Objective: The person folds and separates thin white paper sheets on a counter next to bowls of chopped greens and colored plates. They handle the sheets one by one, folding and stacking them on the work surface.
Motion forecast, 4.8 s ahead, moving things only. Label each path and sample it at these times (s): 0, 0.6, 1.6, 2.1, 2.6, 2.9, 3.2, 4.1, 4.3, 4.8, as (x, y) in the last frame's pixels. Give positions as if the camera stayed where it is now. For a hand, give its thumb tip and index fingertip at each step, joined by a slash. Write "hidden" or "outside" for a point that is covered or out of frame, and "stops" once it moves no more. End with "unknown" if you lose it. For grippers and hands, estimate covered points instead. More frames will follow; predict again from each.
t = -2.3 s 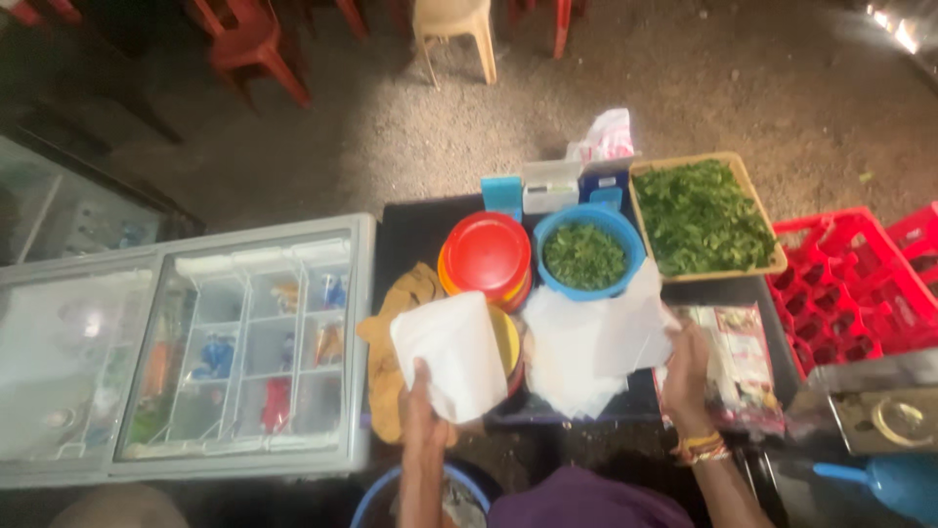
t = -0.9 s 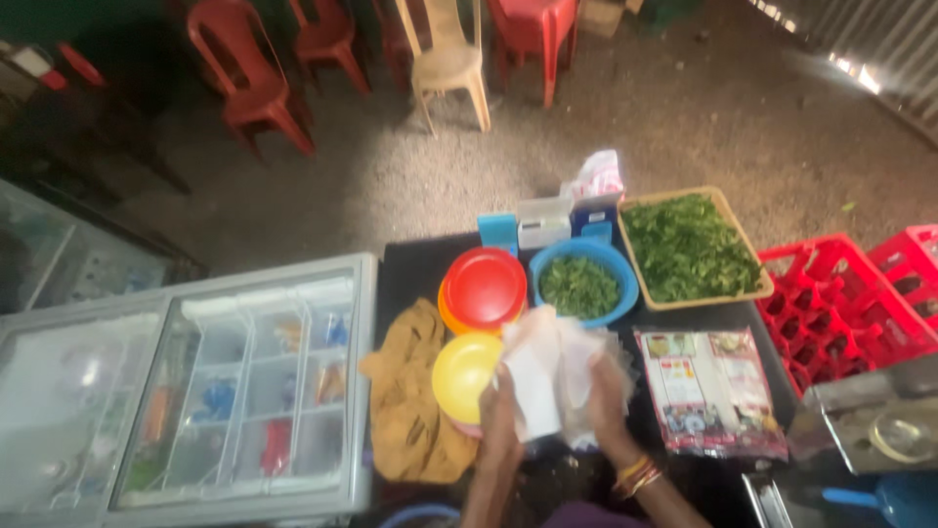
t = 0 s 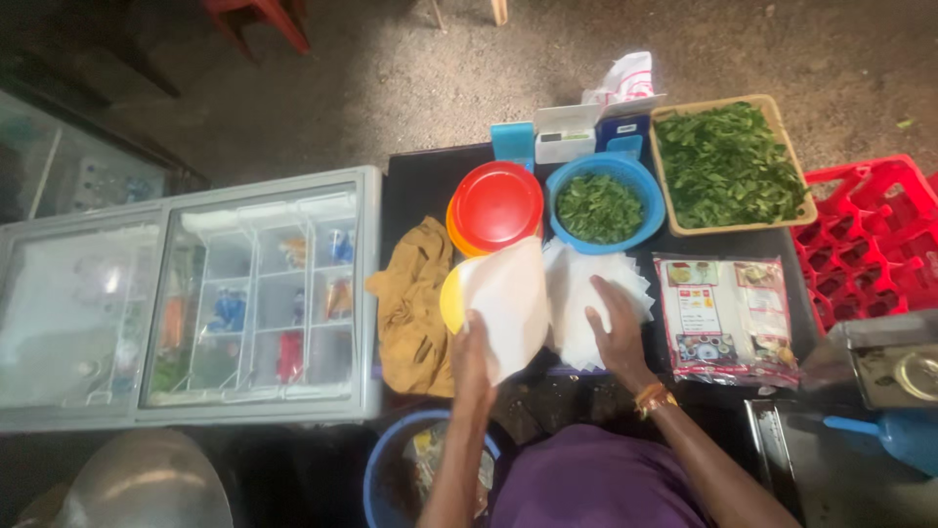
bunch of white paper sheets: (506, 308) (570, 310) (549, 318) (566, 327) (575, 335) (572, 326) (562, 337) (576, 323) (578, 320) (596, 248)
left hand: (471, 314)/(492, 312) (547, 314)/(567, 322) (505, 307)/(480, 288) (517, 312)/(521, 308) (542, 311)/(537, 340) (523, 313)/(522, 326) (520, 321)/(513, 331) (543, 285)/(541, 283) (547, 280)/(545, 274) (536, 234)/(539, 228)
right hand: (588, 312)/(595, 281) (566, 313)/(563, 278) (619, 295)/(605, 301) (650, 294)/(616, 277) (630, 301)/(605, 286) (652, 302)/(610, 303) (609, 325)/(609, 332) (585, 305)/(594, 309) (596, 298)/(605, 303) (675, 237)/(695, 263)

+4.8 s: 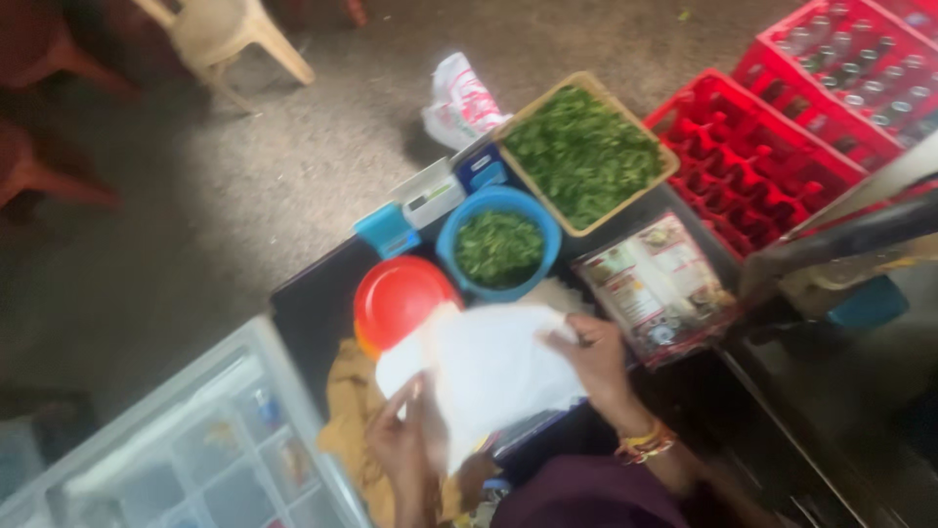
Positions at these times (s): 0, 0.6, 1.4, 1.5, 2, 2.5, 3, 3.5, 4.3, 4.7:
bunch of white paper sheets: (481, 374) (476, 463) (389, 521) (387, 519) outside outside outside outside (402, 527) (392, 518)
thin white paper sheet: hidden hidden outside outside outside outside (638, 517) (464, 455) (482, 449) (482, 449)
thin white paper sheet: hidden hidden hidden hidden hidden hidden (409, 507) (460, 495) hidden hidden
left hand: (418, 398)/(418, 385) (456, 465)/(467, 482) (365, 496)/(363, 495) (363, 489)/(361, 488) (460, 519)/(443, 511) (488, 524)/(490, 517) (359, 432)/(370, 457) outside/(518, 510) (364, 519)/(347, 513) (361, 506)/(343, 510)
right hand: (540, 338)/(571, 352) (459, 484)/(493, 470) (494, 455)/(508, 433) (498, 456)/(511, 433) (499, 491)/(512, 465) outside (695, 436)/(695, 418) (557, 443)/(535, 435) (495, 437)/(488, 400) (497, 431)/(494, 399)

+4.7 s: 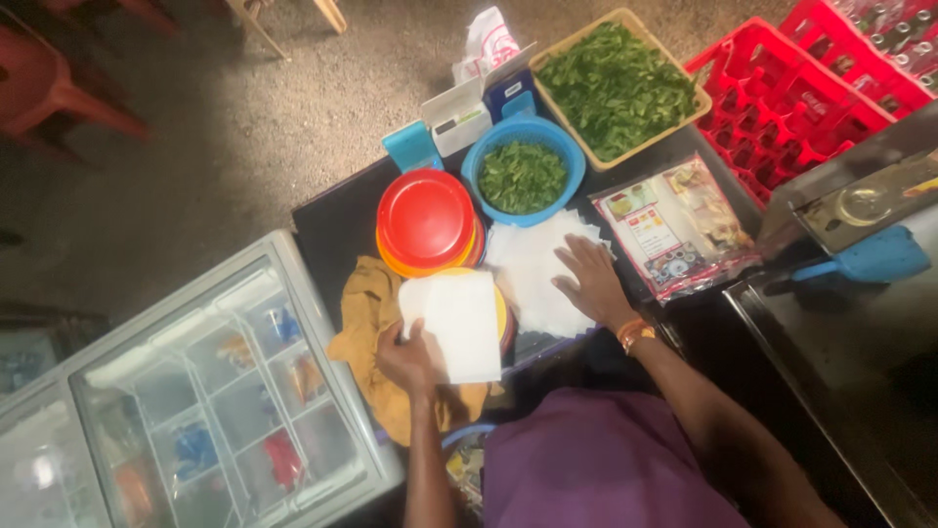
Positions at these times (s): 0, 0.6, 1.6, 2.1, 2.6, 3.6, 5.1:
bunch of white paper sheets: (453, 326) (477, 300) (488, 325) (429, 428) (473, 429) (514, 407) (497, 353)
thin white paper sheet: hidden hidden hidden (539, 286) (486, 317) (544, 261) (550, 265)
left hand: (421, 322)/(404, 322) (448, 311)/(445, 321) (448, 306)/(453, 306) (414, 343)/(408, 343) (464, 334)/(461, 325) (480, 327)/(479, 318) (453, 318)/(461, 305)
right hand: (555, 279)/(558, 249) (541, 295)/(537, 268) (522, 299)/(516, 293) (582, 257)/(554, 245) (556, 301)/(539, 288) (588, 269)/(600, 262) (549, 307)/(543, 305)

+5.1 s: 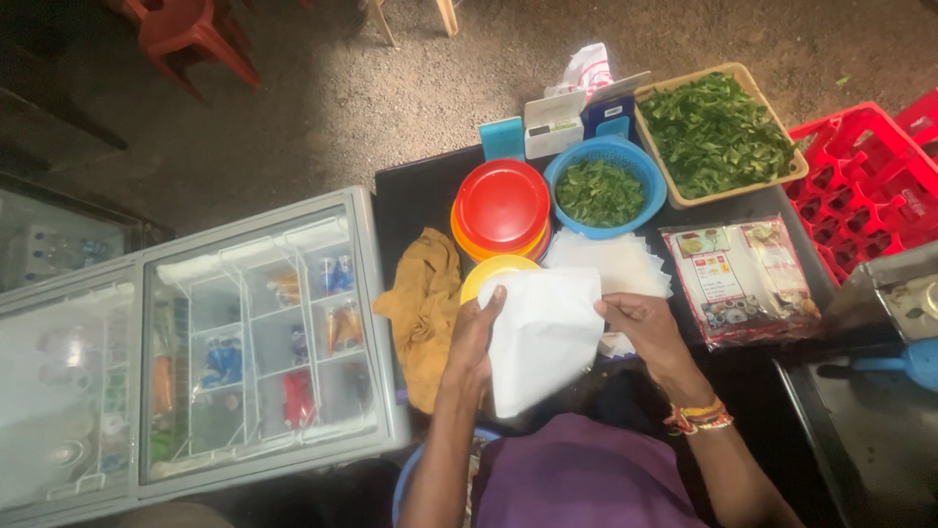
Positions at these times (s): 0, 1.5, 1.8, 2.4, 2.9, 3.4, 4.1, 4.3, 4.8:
bunch of white paper sheets: (538, 334) (564, 315) (557, 340) (502, 317) (487, 317) stops
thin white paper sheet: hidden hidden hidden (621, 314) (655, 339) (612, 358) (766, 312) (685, 279) (610, 283)
thin white paper sheet: hidden hidden hidden hidden hidden hidden (491, 300) (541, 284) (585, 293)
left hand: (504, 291)/(513, 284) (533, 290)/(542, 305) (525, 299)/(523, 304) (496, 279)/(494, 284) (605, 302)/(590, 272) (617, 326)/(620, 320) (438, 244)/(443, 267) (528, 273)/(537, 268) (646, 364)/(640, 322)
right hand: (597, 306)/(590, 305) (586, 310)/(588, 311) (607, 300)/(601, 302) (683, 268)/(680, 259) (681, 285)/(675, 275) (632, 347)/(636, 311) (720, 300)/(719, 292) (703, 289)/(691, 288) (633, 291)/(645, 269)

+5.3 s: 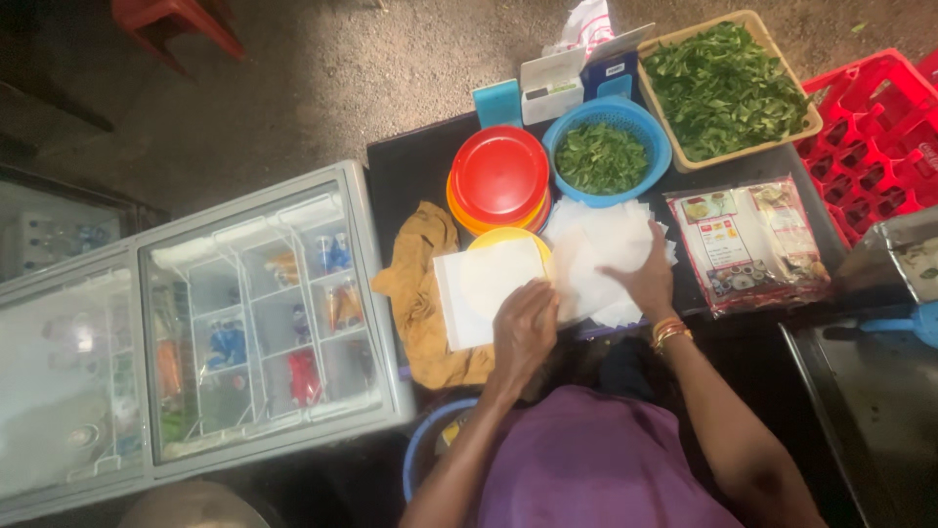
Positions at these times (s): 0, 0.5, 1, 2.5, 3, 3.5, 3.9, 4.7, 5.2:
bunch of white paper sheets: (487, 292) (487, 292) (489, 287) (539, 323) (672, 281) (764, 270) (747, 294) (694, 276) (796, 271)
thin white paper sheet: hidden hidden hidden hidden (509, 285) (605, 253) (611, 253) hidden hidden
thin white paper sheet: hidden hidden hidden hidden hidden hidden hidden (550, 236) (604, 250)
left hand: (553, 299)/(552, 291) (540, 301)/(538, 289) (482, 290)/(463, 270) (515, 287)/(513, 296) (459, 266)/(465, 270) (621, 309)/(632, 287) (628, 314)/(625, 273) (506, 231)/(514, 228) (638, 305)/(638, 252)
right hand: (603, 271)/(654, 226) (623, 260)/(678, 217) (592, 275)/(602, 240) (549, 292)/(548, 270) (712, 261)/(723, 255) (823, 268)/(806, 259) (795, 290)/(778, 308) (720, 272)/(749, 254) (784, 265)/(807, 266)

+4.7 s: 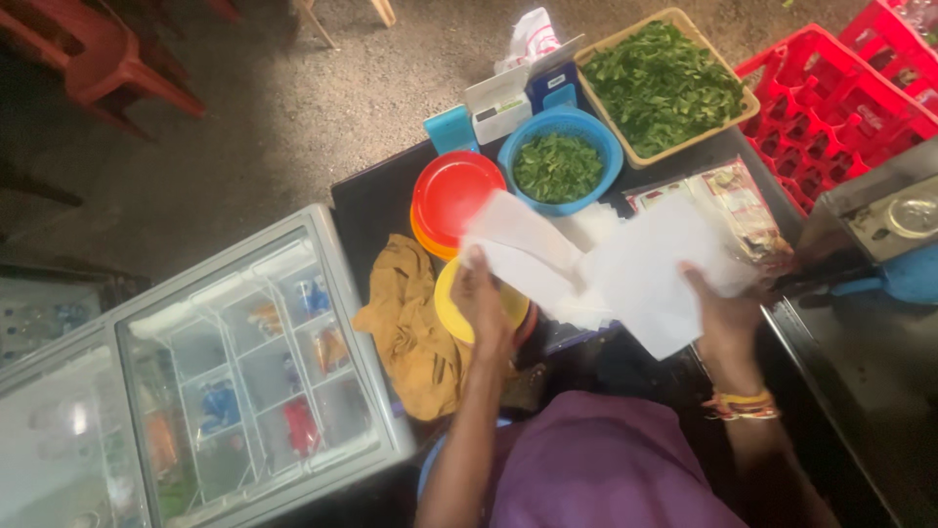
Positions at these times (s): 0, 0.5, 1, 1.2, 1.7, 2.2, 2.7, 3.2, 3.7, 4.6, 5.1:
bunch of white paper sheets: (663, 274) (759, 257) (584, 246) hidden hidden hidden hidden hidden hidden hidden hidden
thin white paper sheet: (520, 252) (580, 256) hidden hidden hidden hidden hidden hidden hidden hidden hidden
bunch of white paper sheets: hidden hidden hidden hidden hidden hidden hidden (779, 282) (694, 265) (583, 294) (572, 302)
left hand: (476, 253)/(484, 248) (619, 306)/(612, 254) (590, 347)/(568, 316) (606, 334)/(595, 315) (717, 307)/(730, 260) (701, 305)/(741, 251) (706, 299)/(744, 248) (748, 306)/(757, 251) (675, 271)/(664, 253) (570, 285)/(575, 289) (575, 284)/(575, 296)
right hand: (687, 267)/(712, 246) (747, 252)/(769, 250) (576, 302)/(582, 274) (613, 270)/(626, 245) (754, 260)/(762, 264) (712, 258)/(719, 241) (725, 241)/(730, 227) (809, 330)/(813, 303) (741, 298)/(713, 284) (593, 309)/(607, 311) (583, 319)/(600, 318)

